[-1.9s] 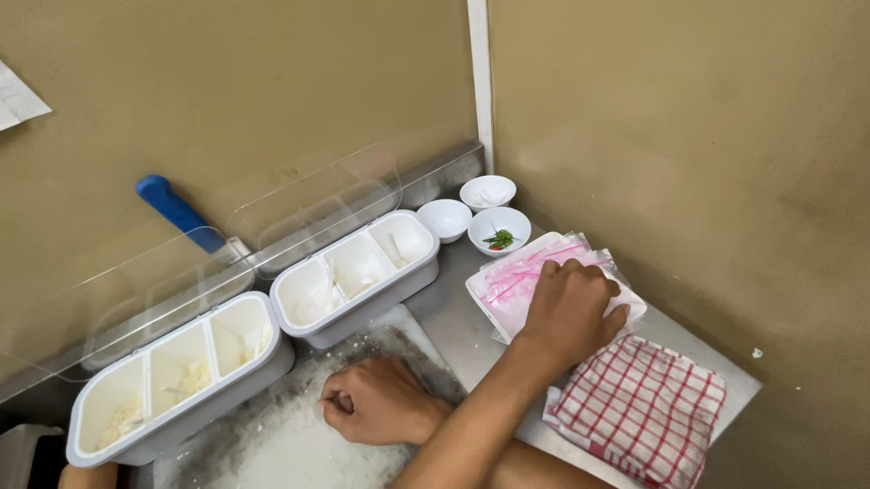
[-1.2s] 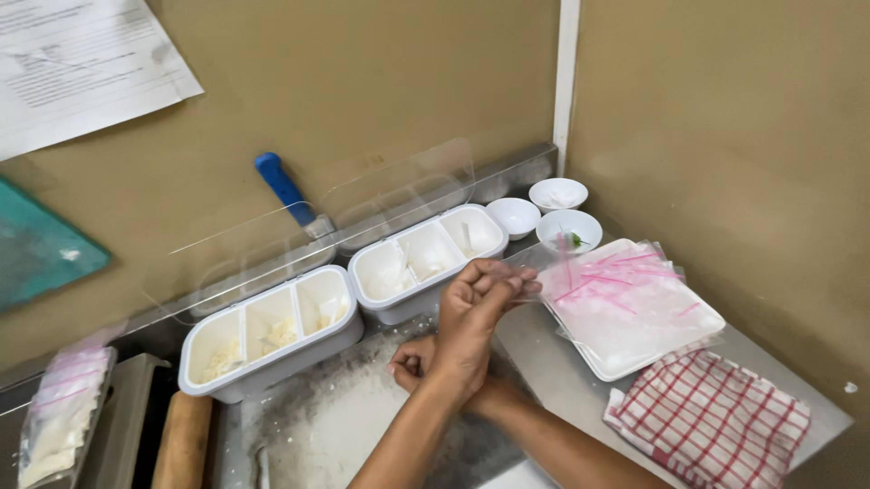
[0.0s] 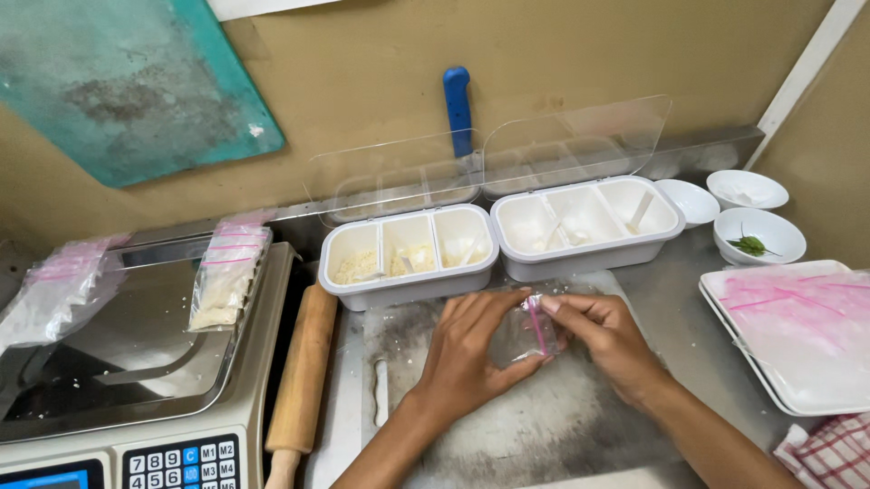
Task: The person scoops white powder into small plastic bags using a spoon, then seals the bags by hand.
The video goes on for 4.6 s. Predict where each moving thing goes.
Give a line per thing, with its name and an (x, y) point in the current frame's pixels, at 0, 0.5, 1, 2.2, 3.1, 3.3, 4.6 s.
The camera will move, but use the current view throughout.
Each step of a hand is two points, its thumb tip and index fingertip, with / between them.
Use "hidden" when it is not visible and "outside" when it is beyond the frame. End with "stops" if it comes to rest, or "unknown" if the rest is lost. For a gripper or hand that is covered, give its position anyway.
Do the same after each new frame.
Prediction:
small clear zip bag with pink seal: (523, 330) (527, 330) (542, 334) (545, 337) (542, 345) (540, 345) (553, 273)
left hand: (547, 353)/(530, 294) (548, 352)/(529, 297) (524, 326)/(532, 308) (562, 373)/(542, 300) (560, 362)/(542, 316) (561, 361)/(540, 316) (585, 273)/(550, 255)
right hand: (547, 304)/(526, 308) (541, 323)/(531, 310) (546, 349)/(535, 322) (549, 320)/(536, 311) (543, 330)/(536, 322) (545, 332)/(534, 325) (592, 258)/(591, 237)

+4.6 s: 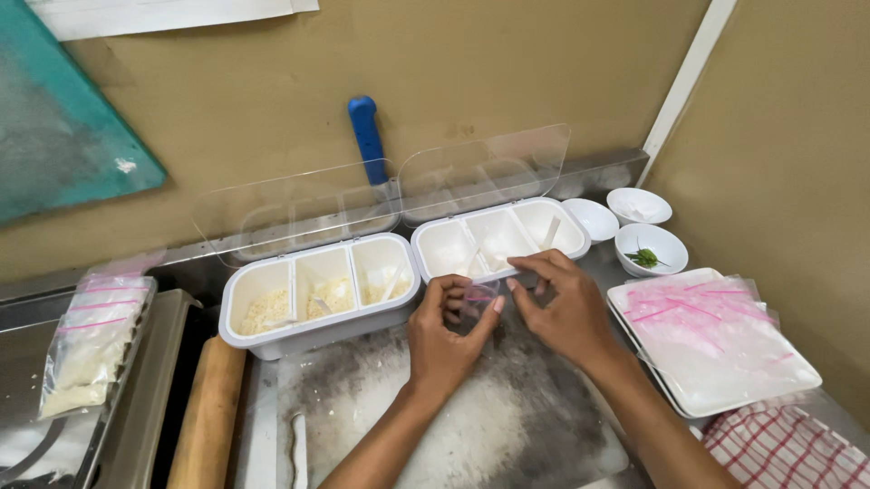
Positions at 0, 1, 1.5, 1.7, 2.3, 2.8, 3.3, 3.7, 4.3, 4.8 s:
small white plastic spoon: (493, 262) (499, 241) (523, 229) (520, 233) (527, 227) (533, 214) (500, 233) (477, 263) (493, 233) (542, 213)
right hand: (511, 285)/(509, 264) (500, 241)/(494, 237) (535, 214)/(535, 228) (532, 218)/(530, 230) (540, 210)/(538, 226) (544, 190)/(540, 205) (512, 207)/(505, 217) (482, 244)/(478, 245) (512, 224)/(505, 225) (548, 199)/(542, 196)

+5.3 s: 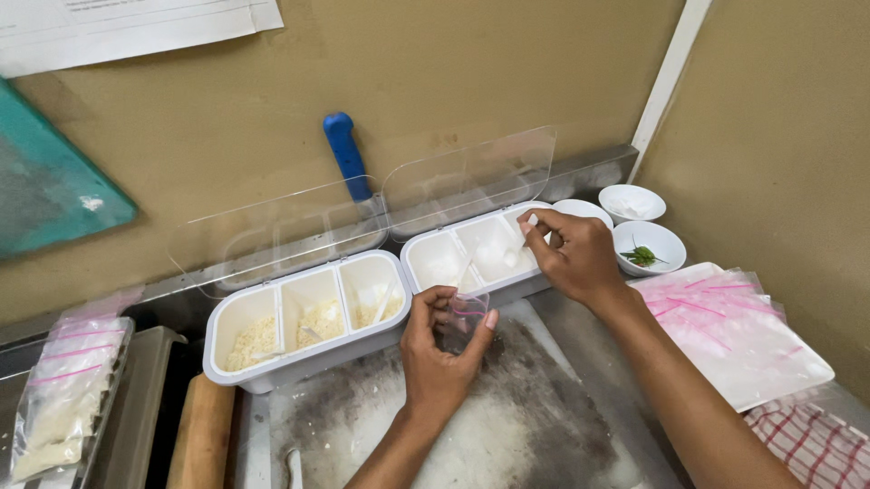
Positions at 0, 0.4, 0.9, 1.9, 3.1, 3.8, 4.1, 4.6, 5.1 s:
small white plastic spoon: (522, 242) (522, 242) (530, 229) (512, 233) (459, 290) (519, 213) (519, 242) (518, 242) (526, 225)
left hand: (492, 314)/(455, 293) (492, 315)/(455, 292) (493, 316)/(457, 292) (492, 316)/(456, 292) (486, 314)/(454, 292) (430, 307)/(454, 290) (439, 308)/(455, 295) (465, 310)/(455, 292) (478, 311)/(457, 297)
right hand: (527, 226)/(525, 227) (533, 227)/(523, 230) (540, 210)/(535, 217) (521, 203)/(513, 212) (469, 281)/(460, 279) (530, 199)/(519, 198) (521, 221)/(517, 234) (525, 222)/(516, 232) (535, 206)/(527, 207)

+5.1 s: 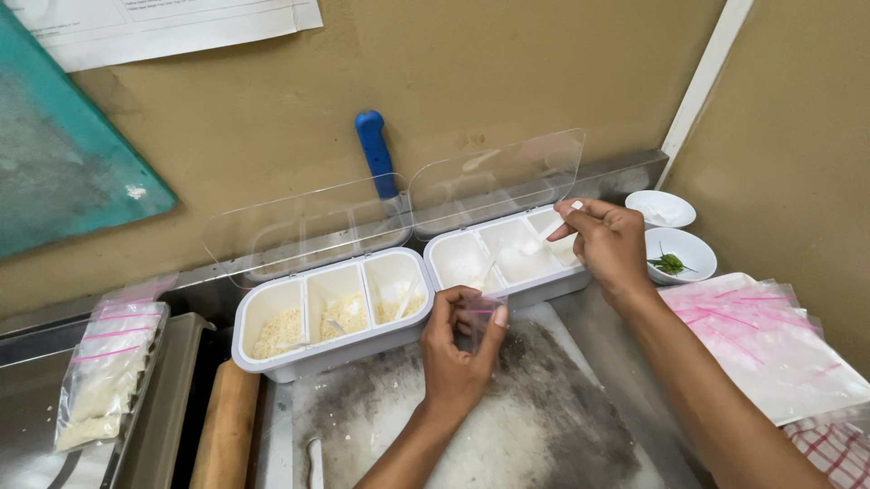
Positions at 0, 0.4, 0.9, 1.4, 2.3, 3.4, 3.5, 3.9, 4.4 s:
small white plastic spoon: (552, 228) (550, 219) (525, 241) (499, 266) (515, 242) (532, 253) (535, 251) (543, 241) (535, 249)
right hand: (562, 209)/(553, 210) (562, 196)/(551, 203) (537, 210)/(526, 214) (504, 237)/(497, 245) (528, 224)/(518, 212) (545, 236)/(533, 231) (548, 233)/(538, 228) (559, 222)/(550, 218) (548, 231)/(538, 227)

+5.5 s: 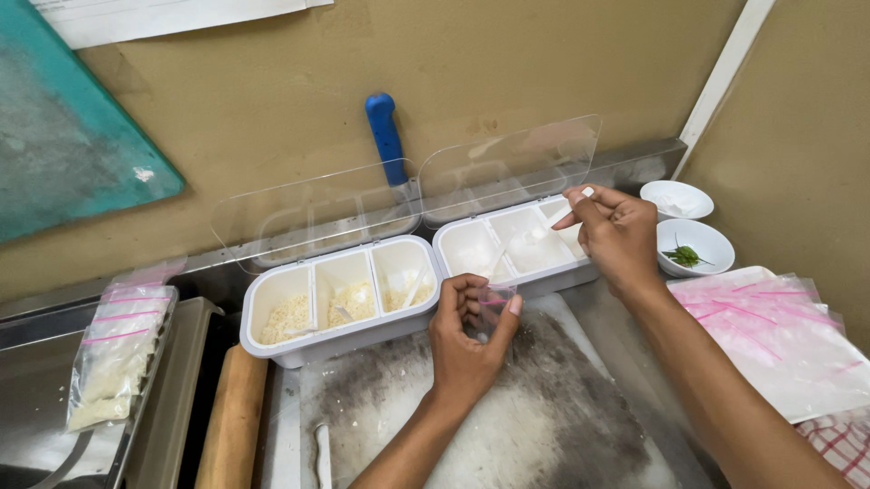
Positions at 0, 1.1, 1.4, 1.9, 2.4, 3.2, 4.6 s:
small white plastic spoon: (560, 215) (494, 282) (480, 305) (533, 228) (547, 214) (552, 228) (496, 278)
left hand: (518, 300)/(486, 285) (517, 302)/(485, 285) (504, 306)/(484, 287) (460, 290)/(496, 283) (494, 298)/(496, 273) (532, 311)/(504, 277) (521, 307)/(491, 275)
right hand: (578, 197)/(568, 192) (494, 271)/(475, 257) (483, 303)/(464, 301) (544, 208)/(534, 200) (558, 203)/(550, 192) (569, 210)/(561, 204) (491, 257)/(474, 249)

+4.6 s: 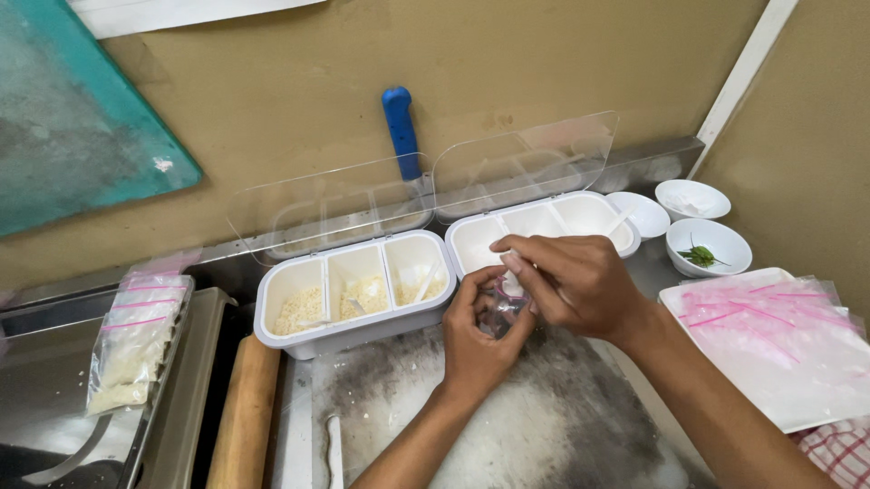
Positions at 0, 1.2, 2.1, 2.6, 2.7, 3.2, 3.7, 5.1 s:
small clear zip bag with pink seal: (503, 306) (511, 316) (519, 312) (517, 310) (517, 310) (512, 307) (507, 309) (497, 310)
small white plastic spoon: (511, 273) (559, 215) (574, 223) (573, 216) (572, 218) (550, 233) (518, 265) (557, 234)
left hand: (534, 303)/(504, 271) (504, 292)/(529, 279) (551, 315)/(528, 280) (549, 314)/(519, 275) (548, 312)/(517, 273) (544, 308)/(512, 273) (536, 303)/(510, 273) (468, 288)/(524, 280)
right hand: (507, 252)/(489, 244) (570, 205)/(563, 194) (589, 205)/(576, 205) (587, 193)/(572, 194) (584, 192)/(570, 195) (563, 195)/(548, 198) (519, 235)/(507, 230) (564, 216)/(560, 204)

